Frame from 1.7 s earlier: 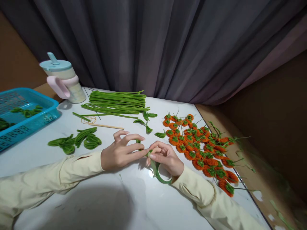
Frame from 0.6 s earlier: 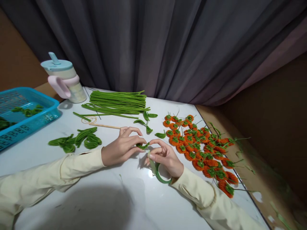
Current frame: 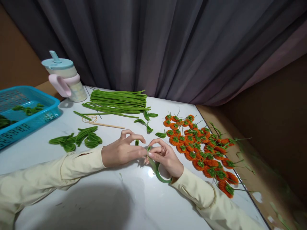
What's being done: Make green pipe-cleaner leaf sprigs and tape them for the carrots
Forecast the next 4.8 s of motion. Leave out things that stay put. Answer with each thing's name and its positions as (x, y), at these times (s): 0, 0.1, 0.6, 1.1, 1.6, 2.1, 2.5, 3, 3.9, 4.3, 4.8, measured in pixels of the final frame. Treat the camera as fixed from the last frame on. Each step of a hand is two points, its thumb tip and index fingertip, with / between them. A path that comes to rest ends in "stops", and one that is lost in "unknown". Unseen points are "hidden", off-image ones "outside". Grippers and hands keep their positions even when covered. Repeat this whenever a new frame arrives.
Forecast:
left hand: (140, 149)/(145, 155) (140, 149)/(146, 156) (140, 151)/(146, 156) (140, 148)/(150, 150) (143, 144)/(146, 149) (145, 146)/(147, 148) (145, 145)/(147, 149) (144, 146)/(145, 145) (143, 145)/(145, 150) (145, 148)/(145, 151) (144, 148)/(144, 155)
right hand: (150, 154)/(151, 147) (150, 154)/(151, 150) (149, 153)/(150, 151) (149, 152)/(151, 151) (149, 152)/(151, 150) (148, 152)/(151, 148) (148, 152)/(148, 149) (150, 150)/(149, 148) (149, 152)/(151, 149) (147, 154)/(149, 152) (148, 157)/(149, 155)

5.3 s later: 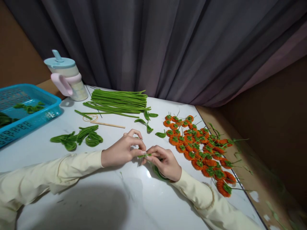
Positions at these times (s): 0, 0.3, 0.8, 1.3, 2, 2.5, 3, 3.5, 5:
green pipe-cleaner leaf: (142, 157) (138, 159) (139, 157) (135, 162) (136, 166) (145, 155) (142, 149) (142, 150) (136, 164)
left hand: (145, 151)/(144, 155) (145, 153)/(142, 158) (146, 152)/(146, 150) (143, 151)/(141, 157) (141, 159)/(141, 161) (145, 144)/(142, 150) (142, 159)/(140, 156) (142, 161)/(133, 160) (141, 163)/(137, 167)
right hand: (147, 156)/(147, 157) (151, 158)/(144, 159) (153, 155)/(145, 155) (151, 156)/(143, 157) (148, 161)/(143, 156) (150, 156)/(144, 157) (142, 161)/(142, 166) (141, 161)/(141, 167) (141, 166)/(138, 172)

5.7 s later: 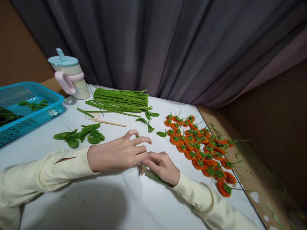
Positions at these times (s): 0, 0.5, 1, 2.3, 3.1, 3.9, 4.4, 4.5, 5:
green pipe-cleaner leaf: (138, 161) (139, 161) (132, 173) hidden hidden (141, 135) (142, 142) (142, 144) (142, 151)
green floral tape roll: (161, 177) (163, 177) (169, 168) hidden (162, 178) (164, 177) (163, 174) stops
left hand: (142, 158)/(140, 158) (137, 154)/(136, 162) (139, 156)/(135, 162) (135, 157)/(132, 166) (138, 154)/(134, 162) (145, 148)/(143, 149) (143, 148)/(144, 153) (143, 150)/(142, 155) (146, 163)/(146, 154)
right hand: (143, 159)/(144, 168) (142, 163)/(140, 168) (142, 167)/(139, 173) (141, 169)/(140, 176) (140, 162)/(138, 168) (152, 149)/(148, 154) (149, 152)/(145, 157) (148, 154)/(145, 160) (146, 157)/(144, 165)

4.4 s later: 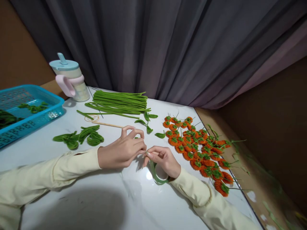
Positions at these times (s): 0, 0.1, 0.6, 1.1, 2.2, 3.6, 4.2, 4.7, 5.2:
green pipe-cleaner leaf: (140, 143) (140, 145) (140, 152) (131, 164) (127, 168) (126, 178) (123, 187) (127, 166) (127, 169)
green floral tape roll: (161, 174) (160, 174) (159, 176) (158, 176) (159, 179) (162, 180) (163, 184) (164, 181) (163, 182)
left hand: (142, 148)/(143, 153) (142, 150)/(141, 156) (144, 163)/(145, 155) (144, 156)/(140, 161) (145, 165)/(136, 170) (143, 166)/(134, 172) (143, 179)/(134, 184) (146, 164)/(139, 170) (146, 168)/(140, 171)
right hand: (147, 153)/(144, 157) (146, 155)/(143, 161) (144, 158)/(143, 166) (144, 160)/(140, 165) (141, 169)/(136, 172) (143, 170)/(140, 176) (142, 184)/(147, 191) (148, 171)/(142, 175) (144, 169)/(140, 177)

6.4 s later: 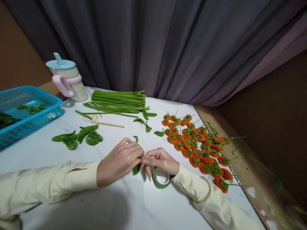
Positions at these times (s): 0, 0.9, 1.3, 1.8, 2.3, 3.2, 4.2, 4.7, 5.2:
green pipe-cleaner leaf: (137, 169) (127, 168) (123, 168) (124, 158) (136, 147) (128, 162) hidden hidden hidden
left hand: (142, 156)/(140, 161) (140, 157)/(141, 162) (137, 167)/(138, 162) (134, 166)/(139, 164) (144, 156)/(144, 145) (148, 156)/(138, 161) (143, 161)/(135, 172) (144, 165)/(137, 175) (144, 179)/(140, 190)
right hand: (144, 161)/(142, 168) (143, 158)/(142, 165) (139, 168)/(141, 176) (137, 170)/(141, 178) (143, 153)/(146, 165) (143, 162)/(142, 172) (139, 169)/(136, 176) (142, 172)/(141, 178) (146, 188)/(148, 191)

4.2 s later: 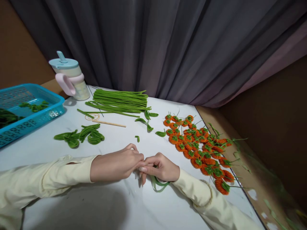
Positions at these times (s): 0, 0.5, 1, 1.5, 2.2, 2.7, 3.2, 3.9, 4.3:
green pipe-cleaner leaf: hidden hidden hidden (129, 195) (132, 177) (138, 157) (147, 152) (151, 148) (151, 149)
green floral tape roll: (161, 180) (162, 179) (164, 185) (164, 188) (166, 188) (165, 187) (164, 186) (158, 181) (157, 181)
left hand: (145, 161)/(137, 172) (146, 165)/(139, 175) (146, 180)/(142, 191) (149, 185)/(139, 192) (147, 158)/(138, 167) (146, 142)/(145, 152) (146, 144)/(145, 145) (144, 143)/(141, 149) (145, 146)/(136, 153)
right hand: (141, 169)/(138, 176) (145, 172)/(143, 178) (148, 189)/(150, 192) (152, 194)/(149, 194) (152, 186)/(152, 192) (145, 159)/(139, 172) (145, 153)/(140, 167) (150, 148)/(140, 155) (149, 149)/(141, 153)

